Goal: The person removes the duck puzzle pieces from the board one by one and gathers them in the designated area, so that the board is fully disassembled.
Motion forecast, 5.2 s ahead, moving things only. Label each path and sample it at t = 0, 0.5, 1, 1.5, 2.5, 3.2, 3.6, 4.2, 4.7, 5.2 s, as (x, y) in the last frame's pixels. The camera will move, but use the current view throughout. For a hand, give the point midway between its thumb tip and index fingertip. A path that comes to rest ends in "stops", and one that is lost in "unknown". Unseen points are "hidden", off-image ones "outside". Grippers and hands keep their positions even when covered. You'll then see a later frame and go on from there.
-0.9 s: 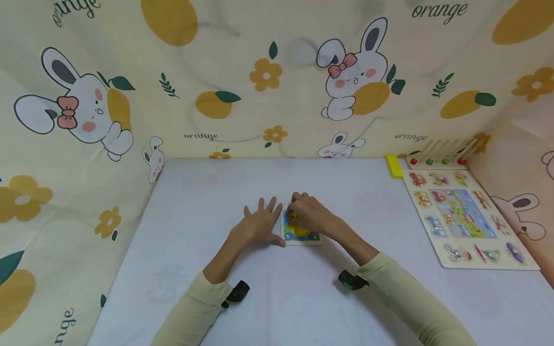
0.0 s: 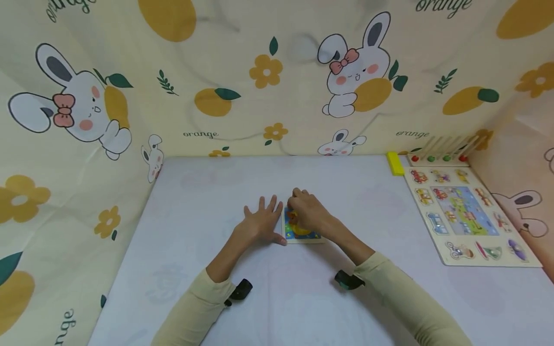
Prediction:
blue corner puzzle piece with orange beak: (290, 211) (290, 212) (290, 211) (289, 211) (335, 178) (336, 189) (336, 189) (337, 189) hidden hidden
right hand: (295, 218) (295, 217) (294, 216) (292, 211) (338, 183) (341, 191) (340, 191) (341, 189) (326, 191) (306, 206)

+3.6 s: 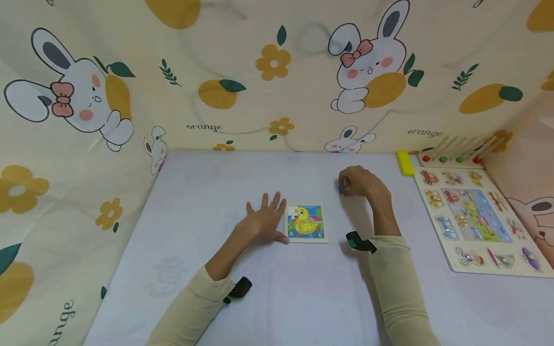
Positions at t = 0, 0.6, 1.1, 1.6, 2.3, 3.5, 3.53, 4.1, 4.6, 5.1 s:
duck head puzzle piece: (304, 211) (304, 211) (304, 211) (304, 211) (303, 211) (303, 211) (303, 211) (303, 210) (304, 209) (307, 199)
right hand: (347, 191) (347, 188) (331, 190) (310, 204) (306, 215) (306, 215) (306, 215) (306, 214) (307, 214) (310, 204)

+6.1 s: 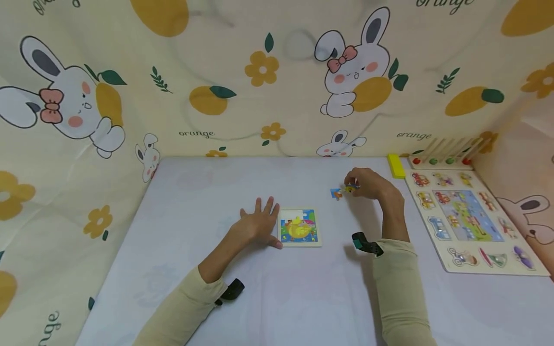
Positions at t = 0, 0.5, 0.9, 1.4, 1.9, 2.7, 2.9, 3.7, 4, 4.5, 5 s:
blue and green corner puzzle piece: (309, 214) (309, 214) (309, 214) (309, 214) (309, 214) (309, 214) (309, 214) (307, 212) (306, 210) (308, 205) (333, 183)
right hand: (354, 189) (350, 193) (349, 194) (348, 194) (348, 194) (324, 201) (313, 210) (308, 213) (308, 216) (309, 211) (331, 188)

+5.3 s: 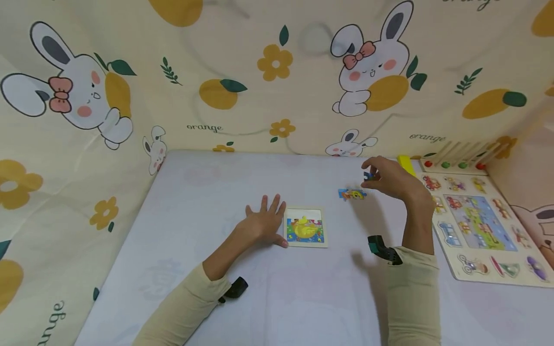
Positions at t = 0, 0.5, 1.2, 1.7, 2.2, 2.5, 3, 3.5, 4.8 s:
blue and green corner puzzle piece: (369, 177) (371, 191) stops
right hand: (366, 180) (372, 194) (374, 196) (373, 195) (368, 189) (356, 189) (323, 203) (301, 225) (295, 221)

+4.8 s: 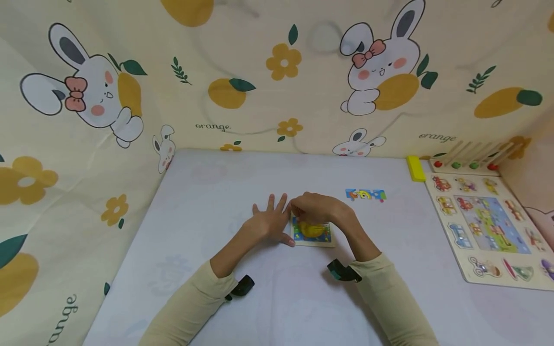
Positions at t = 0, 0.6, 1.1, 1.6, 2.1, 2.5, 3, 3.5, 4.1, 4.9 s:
blue and yellow duck chest puzzle piece: (298, 219) (336, 209) (354, 210) (354, 205) stops
right hand: (302, 221) (339, 208) (361, 206) (365, 212) (364, 208) (364, 208) (363, 207) (361, 204) (327, 210) (315, 225)

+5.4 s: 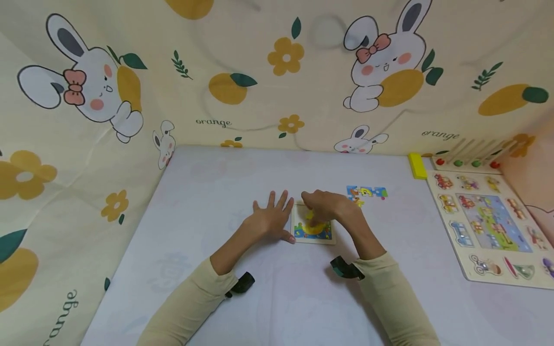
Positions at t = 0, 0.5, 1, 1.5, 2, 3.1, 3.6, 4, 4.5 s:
yellow duck body puzzle piece: (311, 217) (309, 212) (342, 201) (370, 199) stops
right hand: (313, 218) (312, 213) (347, 196) (375, 197) (375, 197) (375, 202) stops

